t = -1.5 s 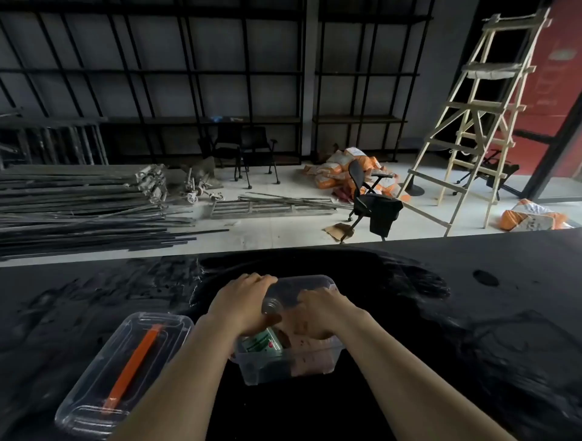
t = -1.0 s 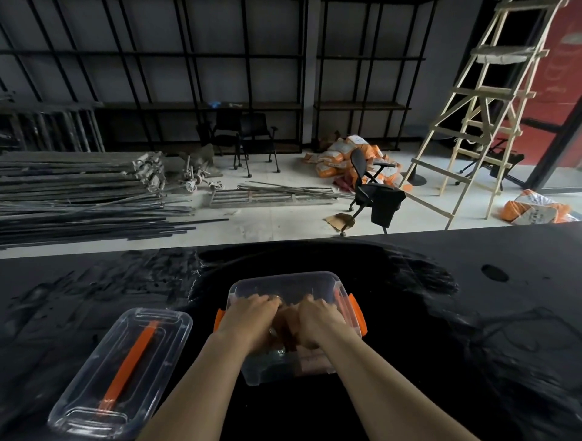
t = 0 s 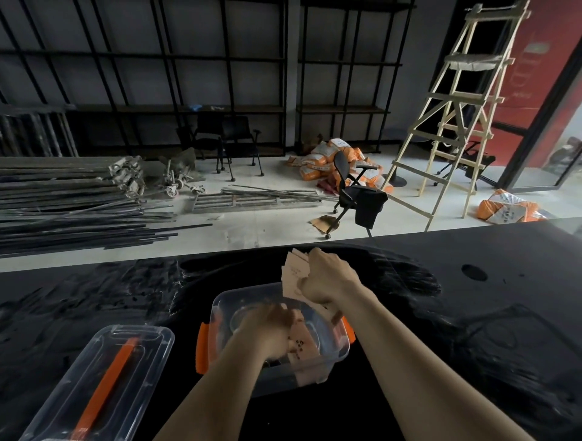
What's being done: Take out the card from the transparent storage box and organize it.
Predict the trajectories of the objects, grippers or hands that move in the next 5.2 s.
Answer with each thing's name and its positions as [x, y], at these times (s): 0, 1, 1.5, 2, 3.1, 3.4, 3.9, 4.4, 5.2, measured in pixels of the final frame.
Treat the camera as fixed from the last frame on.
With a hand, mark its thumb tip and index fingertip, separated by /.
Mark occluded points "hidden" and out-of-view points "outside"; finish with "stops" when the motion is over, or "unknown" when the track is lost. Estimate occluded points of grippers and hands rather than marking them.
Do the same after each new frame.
stack of brown cards: [305, 282] [304, 274] [304, 270] [284, 282] [270, 257] [271, 257] [274, 258] [277, 266] [299, 257]
left hand: [294, 346]/[299, 318] [284, 345]/[305, 319] [291, 315]/[296, 309] [252, 281]/[255, 253] [256, 245]/[247, 236] [231, 231]/[241, 260] [264, 248]/[261, 245] [249, 251]/[265, 236] [222, 256]/[212, 237]
right hand: [304, 286]/[310, 267] [304, 279]/[313, 259] [303, 267]/[312, 256] [275, 277]/[281, 279] [284, 280]/[281, 260] [273, 266]/[279, 246] [282, 258]/[294, 253] [282, 279]/[281, 268] [295, 249]/[288, 244]

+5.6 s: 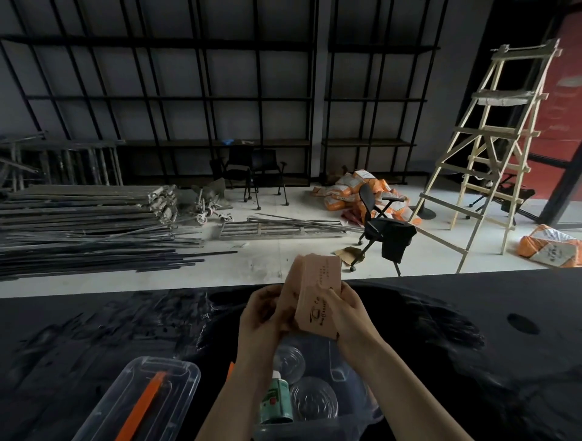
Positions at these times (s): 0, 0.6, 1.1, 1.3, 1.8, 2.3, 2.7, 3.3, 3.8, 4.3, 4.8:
stack of brown cards: [316, 295] [309, 298] [312, 297] [314, 297] [300, 307] [302, 308] [299, 305] [321, 306] [316, 306] [313, 306] [297, 320]
left hand: [291, 307]/[285, 293] [285, 316]/[294, 292] [280, 308]/[263, 286] [270, 301]/[254, 289] [279, 326]/[290, 304] [270, 292]/[276, 265] [271, 289]/[268, 275] [225, 303]/[209, 294] [265, 306]/[266, 299] [289, 296]/[300, 315] [294, 305]/[296, 305]
right hand: [316, 284]/[314, 279] [306, 290]/[302, 278] [311, 291]/[306, 286] [315, 291]/[309, 288] [302, 305]/[299, 298] [300, 302]/[294, 299] [299, 299]/[293, 295] [320, 298]/[315, 290] [317, 294]/[310, 287] [310, 298]/[314, 290] [300, 328]/[303, 308]

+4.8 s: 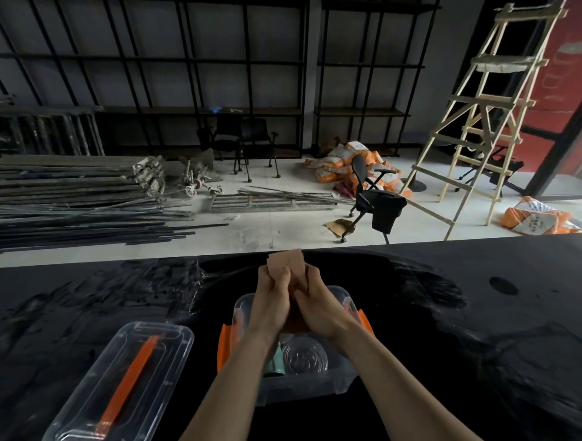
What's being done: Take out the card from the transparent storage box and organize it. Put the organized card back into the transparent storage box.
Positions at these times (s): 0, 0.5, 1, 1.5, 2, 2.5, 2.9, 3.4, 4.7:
stack of brown cards: [288, 282] [332, 285] [325, 303] [325, 330] [319, 350] [310, 354] [309, 351] [316, 352] [328, 349]
clear plastic cup: [304, 356] [304, 356] [313, 352] [278, 319] [277, 325] [277, 325] [278, 324] [291, 328] [296, 317]
left hand: [285, 267]/[287, 268] [315, 331]/[323, 322] [312, 367]/[313, 330] [280, 317]/[278, 297] [283, 318]/[280, 298] [279, 316]/[281, 297] [275, 317]/[280, 295] [290, 316]/[304, 312] [318, 348]/[324, 343]
right hand: [292, 289]/[294, 270] [336, 277]/[344, 269] [323, 296]/[326, 258] [314, 318]/[309, 284] [314, 347]/[310, 314] [312, 341]/[320, 309] [321, 326]/[320, 309] [322, 330]/[321, 324] [322, 339]/[331, 311]

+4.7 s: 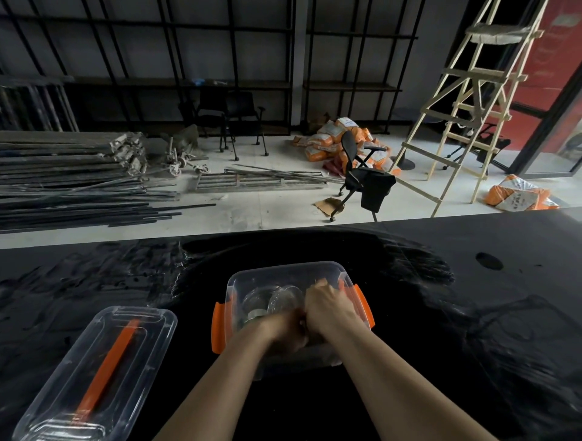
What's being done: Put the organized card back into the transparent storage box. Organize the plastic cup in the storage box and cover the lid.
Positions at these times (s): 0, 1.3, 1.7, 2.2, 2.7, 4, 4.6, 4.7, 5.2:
stack of brown cards: [316, 329] [322, 323] [324, 320] [333, 318] [332, 330] [330, 326] stops
clear plastic cup: [286, 303] [286, 303] [286, 303] [286, 303] [286, 303] hidden [299, 283] [304, 280] [328, 276]
clear plastic cup: [260, 306] [260, 306] [260, 306] [260, 306] [260, 306] [260, 306] [260, 306] [260, 306] [276, 302]
left hand: [305, 328]/[312, 323] [296, 308]/[311, 313] [299, 313]/[309, 314] [315, 306]/[315, 296] [317, 310]/[331, 319] [305, 316]/[276, 279] [280, 286]/[284, 272] [276, 277]/[287, 263] [303, 330]/[285, 301]
right hand: [309, 319]/[319, 291] [315, 248]/[311, 236] [332, 252]/[330, 252] [336, 259]/[331, 258] [329, 303]/[325, 287] [322, 262]/[323, 259] [327, 260]/[329, 260] [313, 266]/[318, 255] [325, 272]/[327, 258]

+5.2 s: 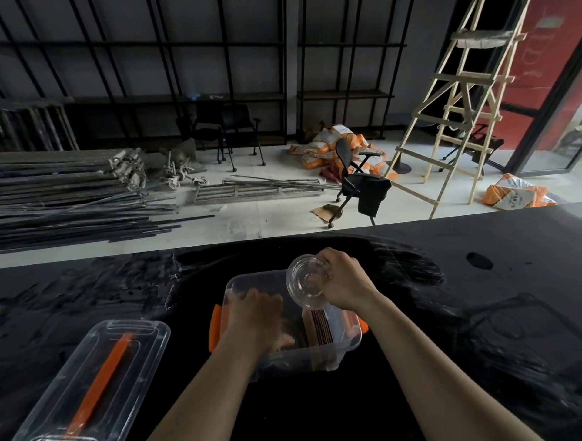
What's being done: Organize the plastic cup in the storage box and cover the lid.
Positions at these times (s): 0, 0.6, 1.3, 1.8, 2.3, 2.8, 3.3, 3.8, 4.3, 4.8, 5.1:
clear plastic cup: [308, 281] [305, 286] [283, 291] [289, 293] [299, 292] [298, 291] [292, 297] [257, 303] [258, 314] [265, 312] [261, 316]
clear plastic cup: [265, 308] [279, 304] [280, 297] [289, 298] [299, 297] [298, 295] [292, 302] [257, 309] [258, 318] [265, 317] [261, 320]
green bottle with white cap: [255, 342] [255, 342] [255, 342] [255, 342] [265, 351] [268, 341] [263, 345] stops
left hand: [291, 336]/[274, 308] [277, 308]/[276, 295] [268, 290]/[273, 268] [279, 295]/[272, 281] [280, 338]/[273, 312] [276, 340]/[265, 319] [273, 331]/[268, 315] [249, 303]/[252, 272] [236, 305]/[240, 290] [240, 301]/[243, 281] [246, 291]/[247, 280]
right hand: [311, 278]/[312, 264] [312, 284]/[303, 277] [287, 284]/[282, 270] [292, 291]/[290, 274] [306, 284]/[307, 265] [304, 282]/[303, 263] [301, 291]/[294, 268] [265, 307]/[259, 277] [267, 317]/[258, 293] [281, 299]/[270, 284] [276, 290]/[273, 281]

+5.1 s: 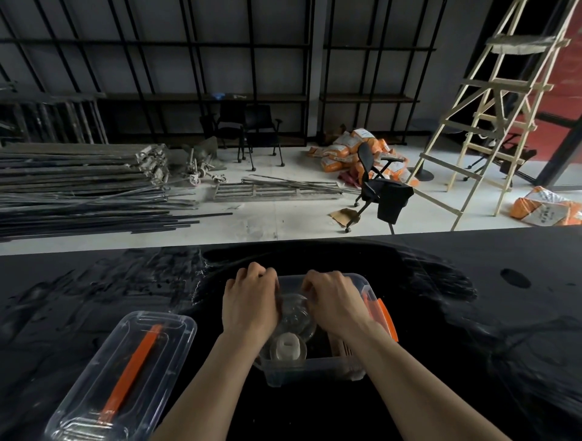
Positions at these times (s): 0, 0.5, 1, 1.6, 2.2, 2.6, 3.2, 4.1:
clear lid with orange handle: [128, 375] [125, 383] [131, 382] [112, 390] [152, 298] [304, 276] [316, 313] [315, 315]
transparent storage box with orange latches: [315, 330] [315, 330] [315, 330] [315, 330] [315, 330] [315, 330] [315, 330] [318, 341]
left hand: [277, 293]/[278, 282] [136, 318]/[118, 316] [42, 417]/outside [65, 405]/[22, 436] [85, 279]/[87, 302] [255, 259]/[239, 260] [261, 307]/[255, 298] [274, 312]/[257, 327]
right hand: [307, 294]/[304, 285] [203, 264]/[210, 260] [131, 349]/[161, 318] [137, 352]/[162, 355] [192, 270]/[209, 272] [353, 255]/[365, 277] [380, 307]/[379, 302] [370, 318]/[384, 327]

